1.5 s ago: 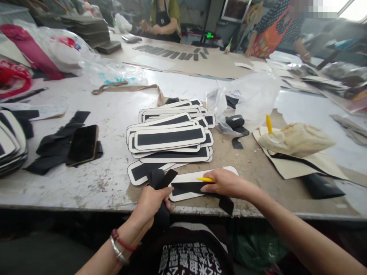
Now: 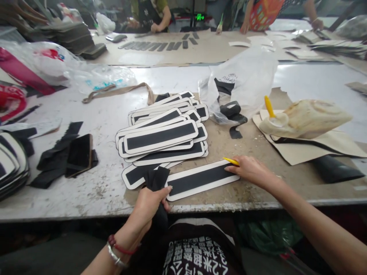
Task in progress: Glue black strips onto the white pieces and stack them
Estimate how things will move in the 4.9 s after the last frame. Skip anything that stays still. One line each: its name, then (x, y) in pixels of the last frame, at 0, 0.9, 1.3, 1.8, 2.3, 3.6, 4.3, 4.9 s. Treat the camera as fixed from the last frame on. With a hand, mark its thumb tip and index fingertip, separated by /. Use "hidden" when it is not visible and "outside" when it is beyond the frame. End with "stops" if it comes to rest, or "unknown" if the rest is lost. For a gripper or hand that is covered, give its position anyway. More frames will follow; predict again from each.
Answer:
white rounded rectangular piece: (202, 180) (200, 180) (200, 180) (203, 180) (183, 173) (172, 185) (155, 169) (148, 135)
single black strip: (202, 180) (200, 180) (200, 180) (203, 180) (183, 173) (172, 185) (155, 169) (148, 135)
bunch of black strips: (157, 191) (158, 190) (158, 189) (154, 193) (120, 196) (118, 196) (93, 185) (126, 190)
small yellow-handled tool: (232, 162) (230, 161) (231, 160) (247, 158) (241, 147) (233, 170) (216, 141) (206, 144)
left hand: (174, 186)/(164, 200) (174, 186)/(164, 200) (174, 184)/(164, 202) (170, 188)/(159, 200) (140, 184)/(130, 205) (131, 184)/(130, 179) (111, 165)/(118, 185) (138, 181)/(147, 188)
right hand: (227, 167)/(232, 168) (227, 167)/(232, 167) (229, 167)/(235, 165) (231, 164)/(244, 171) (224, 153)/(231, 160) (210, 170)/(224, 182) (197, 143)/(208, 155) (191, 149)/(203, 158)

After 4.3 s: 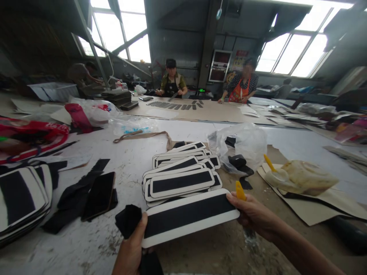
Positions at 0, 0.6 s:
white rounded rectangular piece: (190, 216) (183, 182)
single black strip: (190, 215) (183, 182)
bunch of black strips: (132, 229) (163, 238)
small yellow-handled tool: (240, 192) (230, 194)
left hand: (150, 208)/(151, 232) (177, 227)/(179, 238)
right hand: (226, 193)/(233, 205) (219, 198)/(229, 208)

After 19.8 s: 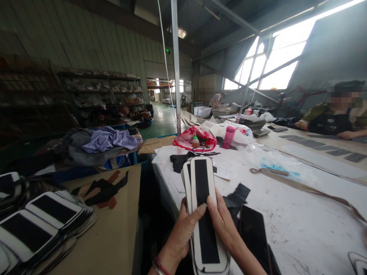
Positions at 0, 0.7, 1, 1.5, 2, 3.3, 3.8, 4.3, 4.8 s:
stack of white pieces with black strips: (204, 214) outside hidden hidden hidden hidden hidden hidden hidden
left hand: (203, 204)/(197, 193) outside unknown

